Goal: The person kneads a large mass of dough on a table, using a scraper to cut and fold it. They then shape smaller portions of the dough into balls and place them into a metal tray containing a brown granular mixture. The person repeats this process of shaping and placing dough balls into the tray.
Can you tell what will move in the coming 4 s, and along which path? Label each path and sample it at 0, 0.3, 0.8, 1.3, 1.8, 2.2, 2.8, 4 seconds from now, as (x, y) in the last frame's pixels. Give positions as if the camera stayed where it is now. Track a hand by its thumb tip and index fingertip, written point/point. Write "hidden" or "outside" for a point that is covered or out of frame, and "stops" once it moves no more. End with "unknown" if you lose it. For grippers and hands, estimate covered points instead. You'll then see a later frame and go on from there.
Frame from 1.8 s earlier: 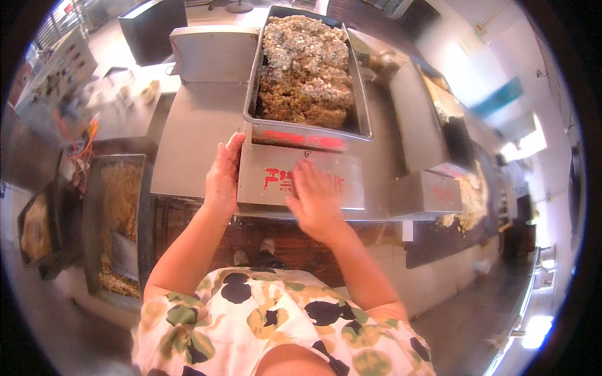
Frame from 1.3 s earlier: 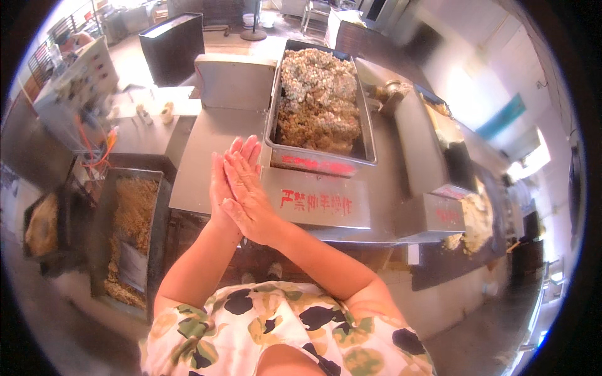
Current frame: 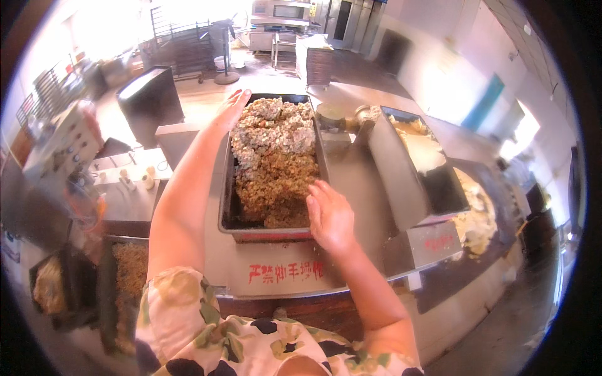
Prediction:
brown granular nut mixture: (274, 162) (277, 162) (274, 161) (276, 166) (283, 168) (274, 176) (281, 151) (281, 151)
left hand: (246, 88)/(242, 89) (275, 90)/(265, 93) (274, 117)/(268, 120) (282, 179)/(273, 175) (312, 98)/(300, 104) (321, 157)/(315, 151) (282, 198)/(289, 189) (254, 172)/(246, 161)
right hand: (311, 196)/(315, 186) (311, 201)/(314, 192) (307, 196)/(311, 191) (311, 196)/(313, 194) (310, 204)/(313, 201) (313, 196)/(316, 196) (321, 215)/(327, 199) (443, 313)/(449, 306)

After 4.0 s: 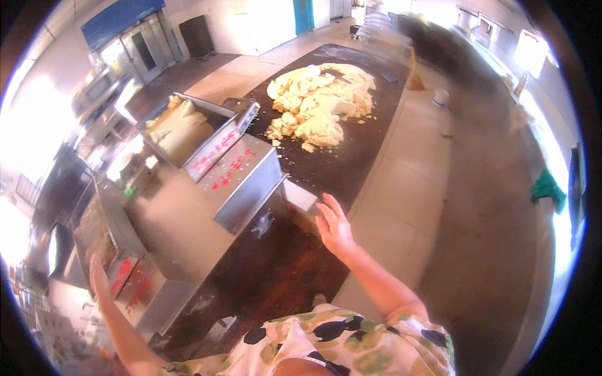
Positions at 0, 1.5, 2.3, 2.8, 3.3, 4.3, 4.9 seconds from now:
oblong dough chunk: (318, 132) (318, 143) (345, 124) (346, 115) (190, 83) (181, 129) (181, 129)
left hand: (97, 257)/(95, 252) (313, 188)/(316, 190) (350, 132)/(332, 133) (363, 130)/(341, 119) (246, 78)/(204, 75) (288, 197)/(285, 192) (308, 175)/(298, 175)
right hand: (318, 217)/(319, 205) (297, 131)/(302, 133) (358, 113)/(350, 118) (352, 103)/(341, 111) (238, 44)/(219, 59) (359, 154)/(353, 149) (353, 97)/(354, 86)

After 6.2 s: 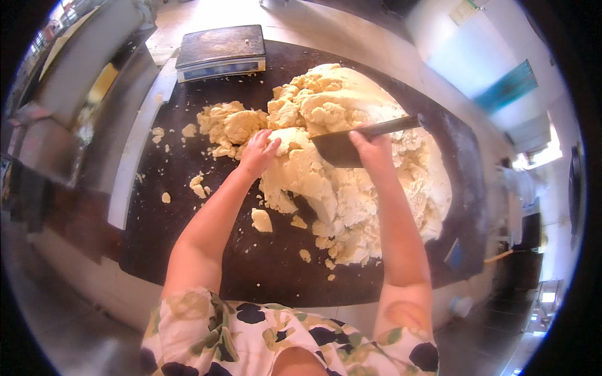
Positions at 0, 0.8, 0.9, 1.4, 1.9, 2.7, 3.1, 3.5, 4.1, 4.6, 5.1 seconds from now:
metal cleaver: (350, 146) (314, 119) (319, 119) (310, 124) (287, 150) (328, 151) (349, 195) (342, 198) (356, 212) (380, 188) (380, 188)
large dough chunk: (295, 174) (289, 171) (291, 171) (289, 174) (278, 180) (292, 180) (282, 182) (287, 182) (274, 200) (274, 195) (250, 192)
left hand: (279, 140)/(270, 132) (289, 141)/(275, 135) (291, 141)/(276, 136) (291, 145)/(276, 145) (281, 163)/(271, 151) (303, 146)/(296, 150) (287, 157)/(282, 155) (309, 150)/(298, 153) (261, 205)/(260, 185) (277, 176)/(270, 165) (243, 204)/(228, 179)
right hand: (352, 134)/(354, 127) (305, 116)/(302, 116) (311, 114)/(307, 115) (297, 117)/(298, 118) (279, 155)/(278, 156) (317, 140)/(319, 143) (353, 186)/(352, 183) (339, 177)/(337, 183) (361, 218)/(358, 213) (337, 211)/(341, 192) (264, 189)/(266, 170)

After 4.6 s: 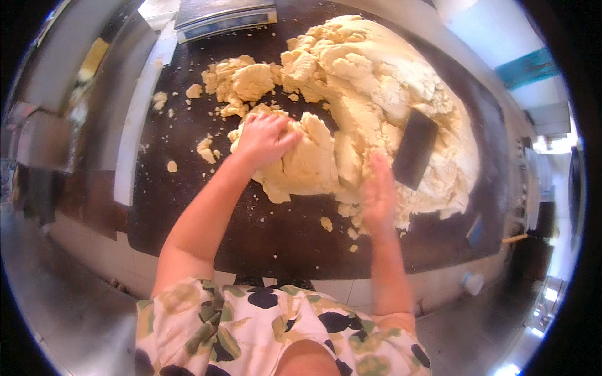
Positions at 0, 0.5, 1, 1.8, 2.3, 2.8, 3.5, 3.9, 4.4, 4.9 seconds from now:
large dough chunk: (293, 158) (267, 154) (265, 127) (257, 182) (251, 181) (263, 143) (262, 189) (251, 202) (268, 204) (217, 180)
left hand: (297, 135)/(289, 123) (258, 168)/(240, 139) (252, 98)/(244, 96) (242, 182)/(243, 162) (228, 175)/(217, 153) (230, 113)/(227, 113) (238, 158)/(230, 142) (205, 191)/(208, 178) (222, 203)/(220, 173) (194, 263)/(137, 193)
right hand: (367, 179)/(371, 157) (282, 150)/(284, 129) (283, 93)/(286, 90) (279, 169)/(285, 151) (260, 177)/(273, 146) (267, 93)/(268, 98) (318, 155)/(310, 142) (308, 174)/(292, 159) (291, 185)/(278, 174) (242, 162)/(225, 162)

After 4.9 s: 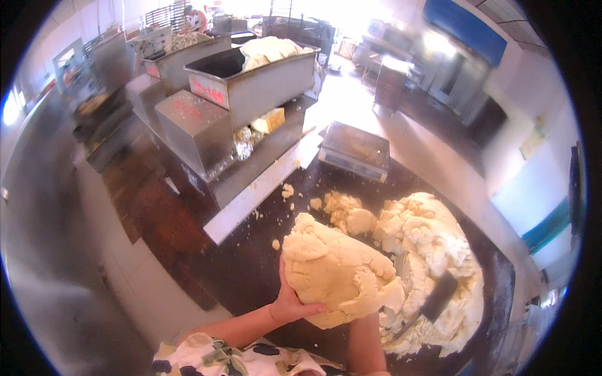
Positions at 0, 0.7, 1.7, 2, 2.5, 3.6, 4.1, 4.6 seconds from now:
metal cleaver: (436, 299) hidden (437, 303) (446, 303) (460, 299) (460, 289) (439, 279) (429, 280)
large dough chunk: (337, 273) (222, 41) (241, 69) (241, 69) hidden hidden hidden hidden
left hand: (324, 310)/(288, 249) (177, 49)/(176, 64) (277, 296)/(283, 280) (298, 356)/(316, 350) (322, 374)/(341, 374) (509, 287)/(514, 269) (484, 257)/(477, 261) (437, 302)/(428, 306)
right hand: (357, 269)/(339, 265) outside/(302, 9) (397, 336)/(417, 329) (420, 342)/(432, 332) (459, 319)/(464, 315) (462, 271)/(462, 264) (431, 261)/(433, 250) (405, 286)/(408, 285)

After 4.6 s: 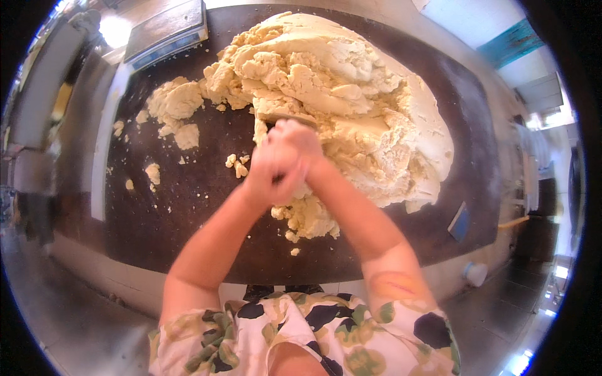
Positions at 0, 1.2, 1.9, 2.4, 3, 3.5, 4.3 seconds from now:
metal cleaver: (285, 123) (311, 158) (363, 200) (334, 220) (350, 229) (347, 215) (208, 154)
rounded dough chunk: (299, 196) (299, 196) (298, 182) (288, 176) (287, 179) (287, 176) (182, 152)
left hand: (303, 158)/(285, 173) (330, 221)/(309, 226) (316, 155)/(315, 150) (301, 169)/(303, 156) (327, 178)/(323, 151) (287, 183)/(294, 163) (150, 187)/(135, 182)
right hand: (270, 143)/(275, 140) (295, 168)/(307, 171) (373, 178)/(367, 178) (326, 194)/(324, 193) (370, 217)/(362, 216) (367, 197)/(359, 200) (234, 121)/(227, 131)

